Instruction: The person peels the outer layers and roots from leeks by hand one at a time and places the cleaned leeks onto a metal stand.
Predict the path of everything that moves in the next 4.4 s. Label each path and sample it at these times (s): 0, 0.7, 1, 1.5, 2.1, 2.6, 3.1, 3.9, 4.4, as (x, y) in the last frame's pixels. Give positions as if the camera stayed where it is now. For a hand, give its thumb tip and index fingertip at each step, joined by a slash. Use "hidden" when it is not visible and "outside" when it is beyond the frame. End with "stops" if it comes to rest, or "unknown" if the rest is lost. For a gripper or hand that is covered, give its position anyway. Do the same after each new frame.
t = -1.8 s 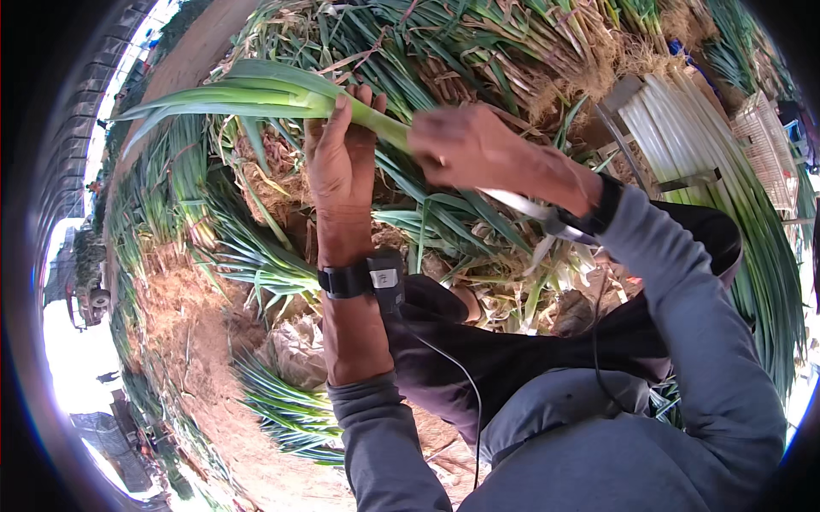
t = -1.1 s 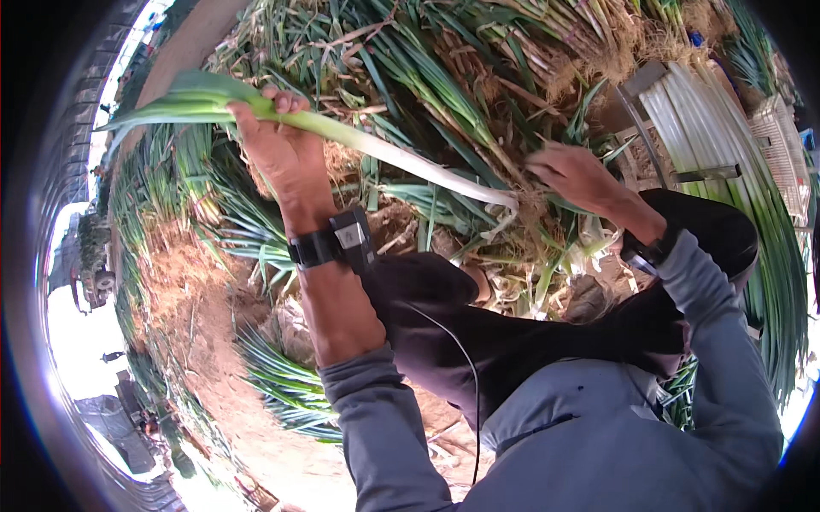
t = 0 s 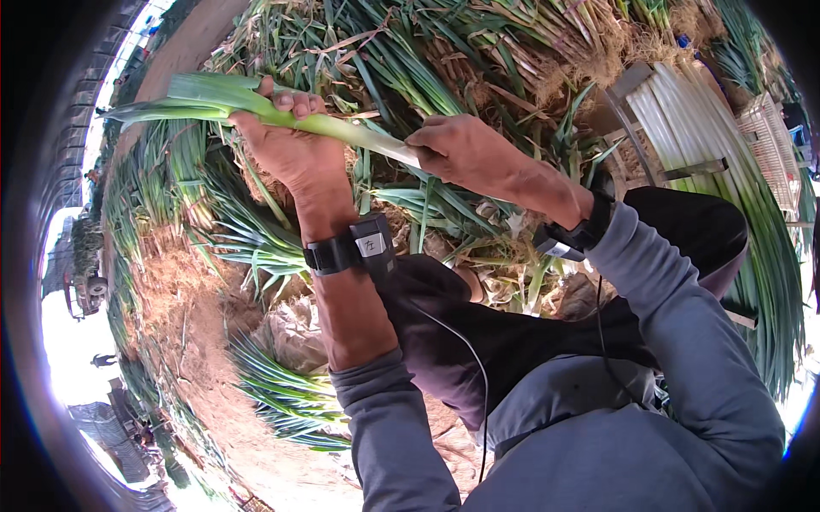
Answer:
leek with white stalk and green leaves: (314, 124) (311, 136) (322, 132) (331, 137) (330, 139) (307, 145) (320, 115) (319, 121) (314, 124)
left hand: (223, 123)/(269, 83) (210, 127)/(253, 82) (211, 122)/(260, 74) (224, 111)/(271, 72) (224, 108)/(265, 74) (204, 124)/(244, 79) (250, 98)/(278, 78) (226, 108)/(267, 66) (231, 108)/(265, 81)
right hand: (419, 157)/(409, 143) (432, 145)/(418, 131) (428, 167)/(417, 164) (429, 159)/(422, 148) (419, 153)/(410, 171) (401, 177)/(392, 173) (411, 141)/(417, 136) (436, 171)/(425, 148) (427, 175)/(433, 162)

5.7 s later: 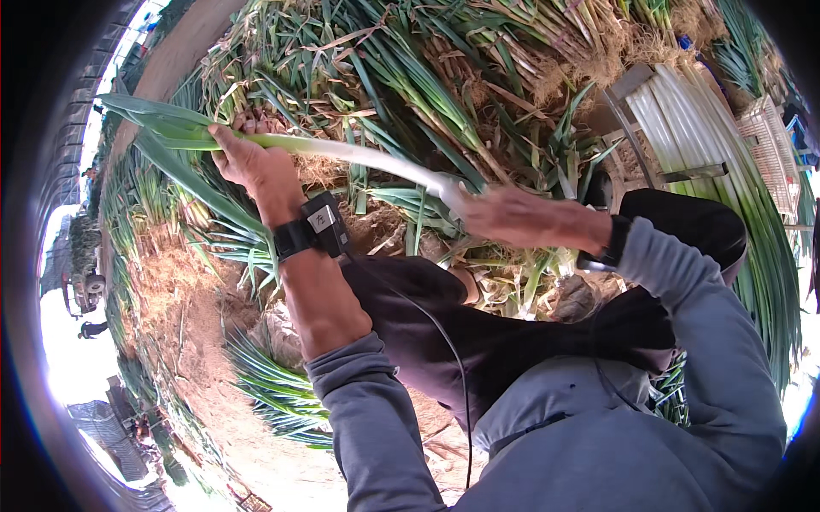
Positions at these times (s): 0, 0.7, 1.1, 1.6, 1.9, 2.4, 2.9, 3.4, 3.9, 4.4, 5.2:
leek with white stalk and green leaves: (275, 142) (272, 159) (258, 138) (254, 150) (258, 147) (244, 166) (257, 151) (256, 145) (284, 146) (341, 79) hidden
left hand: (218, 120)/(233, 117) (220, 140)/(225, 142) (231, 121)/(245, 116) (213, 171)/(235, 146) (224, 151)/(238, 150) (223, 170)/(245, 151) (214, 168)/(234, 151) (240, 134)/(248, 132) (249, 143)/(259, 138) (286, 86)/(307, 75) (444, 61)/(454, 61)
right hand: (482, 221)/(481, 220) (483, 197)/(483, 182) (452, 201)/(448, 199) (531, 217)/(524, 180) (399, 155)/(384, 145) (542, 223)/(539, 246) (548, 196)/(549, 188) (471, 183)/(473, 188) (647, 270)/(622, 266) (482, 109)/(469, 97) unknown

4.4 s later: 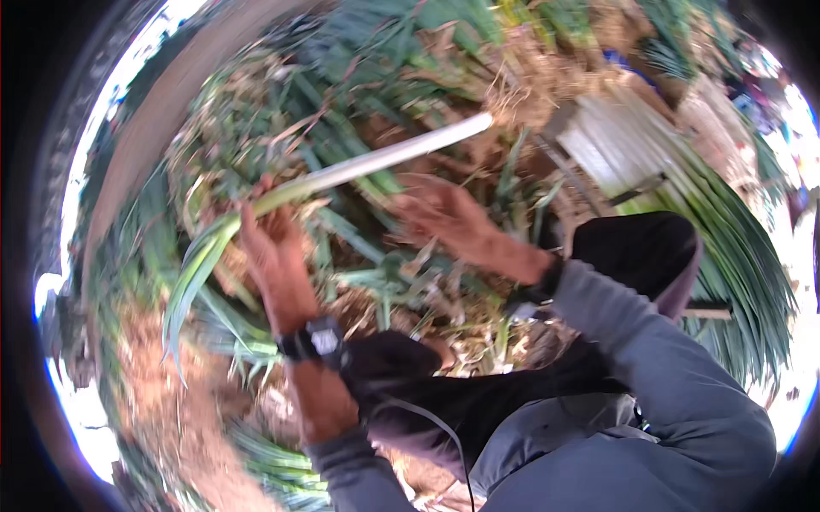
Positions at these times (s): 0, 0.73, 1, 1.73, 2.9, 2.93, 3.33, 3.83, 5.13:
leek with white stalk and green leaves: (284, 193) (760, 79) (707, 173) (666, 130) hidden hidden hidden hidden hidden
leek with thick stalk and broad green leaves: (372, 177) (372, 177) (372, 177) (372, 177) (375, 185) (374, 188) (345, 202) (337, 208) (321, 210)
left hand: (240, 204)/(256, 191) (368, 161)/(378, 156) (390, 153)/(401, 154) (367, 151)/(384, 144) (297, 173)/(316, 170) (302, 167)/(327, 159) (290, 167)/(305, 153) (286, 171)/(285, 161) (275, 186)/(275, 172)

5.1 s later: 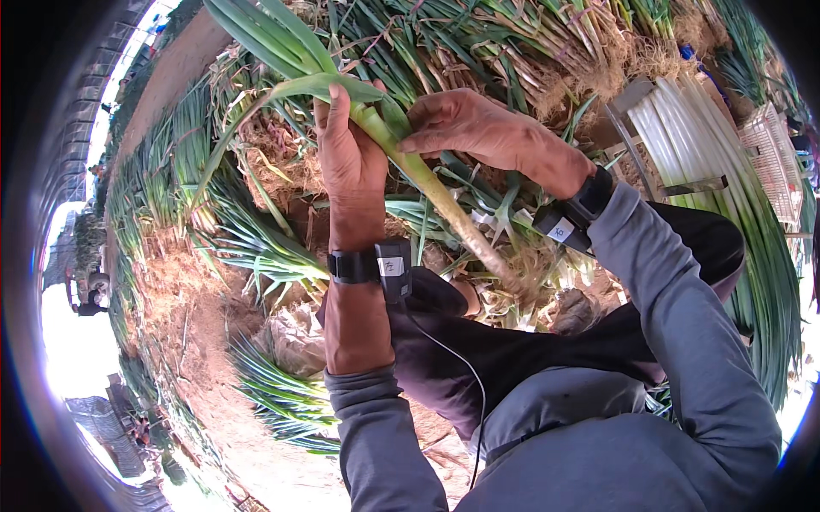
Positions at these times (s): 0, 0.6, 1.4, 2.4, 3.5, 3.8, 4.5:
leek with thick stalk and broad green leaves: (375, 128) (337, 127) (356, 126) (386, 98) (256, 143) (306, 123) (288, 116)
left hand: (335, 88)/(337, 76) (278, 102)/(295, 87) (305, 94)/(334, 85) (362, 77)/(360, 51) (219, 131)/(231, 114) (267, 95)/(270, 86) (258, 93)/(252, 86)
right hand: (405, 146)/(397, 138) (421, 191)/(432, 177) (364, 145)/(363, 114) (454, 140)/(470, 125) (506, 246)/(493, 241) (501, 217)/(491, 205) (530, 263)/(533, 259)

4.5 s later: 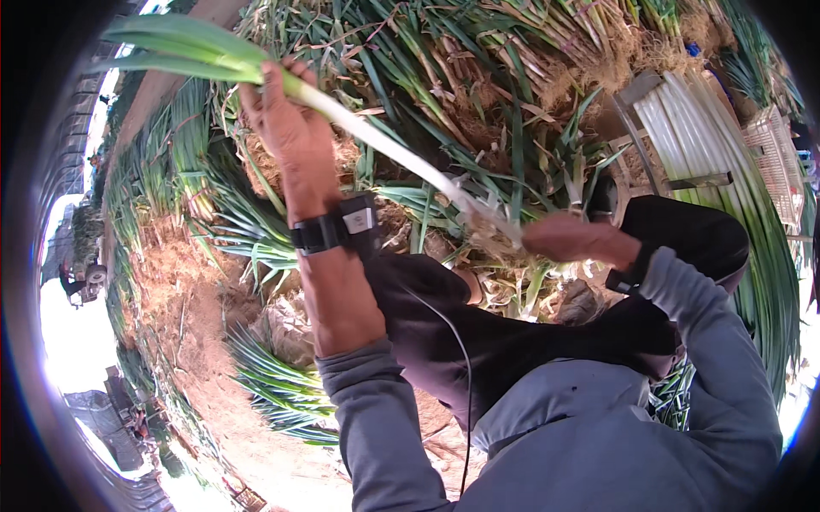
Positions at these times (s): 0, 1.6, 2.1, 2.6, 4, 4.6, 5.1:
leek with thick stalk and broad green leaves: (297, 90) (344, 130) (331, 135) (271, 142) (456, 44) hidden (757, 196)
left hand: (267, 65)/(260, 59) (308, 115)/(326, 114) (295, 127)/(309, 128) (233, 150)/(250, 142) (381, 51)/(406, 31) (484, 103)/(487, 102) (492, 97)/(493, 97)
right hand: (537, 251)/(539, 247) (597, 291)/(598, 294) (636, 312)/(636, 318) (538, 210)/(528, 197) (497, 24)/(473, 40) unknown

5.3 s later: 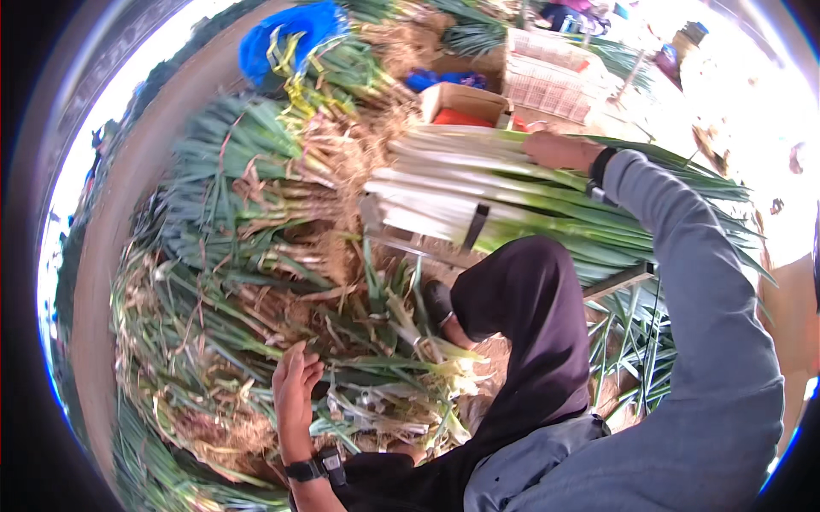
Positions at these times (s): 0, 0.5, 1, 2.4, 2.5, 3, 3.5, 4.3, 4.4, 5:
leek with slender stalk and green leaves: hidden (240, 398) (261, 356) (203, 483) (199, 500) outside (207, 482) (220, 453) (221, 459) (203, 471)
left hand: (295, 355)/(299, 345) (213, 419)/(217, 403) (210, 467)/(209, 447) (226, 426)/(200, 416) (209, 435)/(192, 420) (189, 448)/(187, 440) (188, 466)/(182, 452) (201, 442)/(191, 429) (200, 442)/(191, 433) (167, 450)/(166, 441)
right hand: (538, 156)/(539, 152) (324, 268)/(323, 259) (330, 368)/(334, 362) (233, 427)/(226, 409) (227, 426)/(222, 410) (243, 446)/(226, 424) (400, 398)/(392, 388) (260, 446)/(249, 440) (263, 442)/(254, 441) (405, 400)/(403, 393)

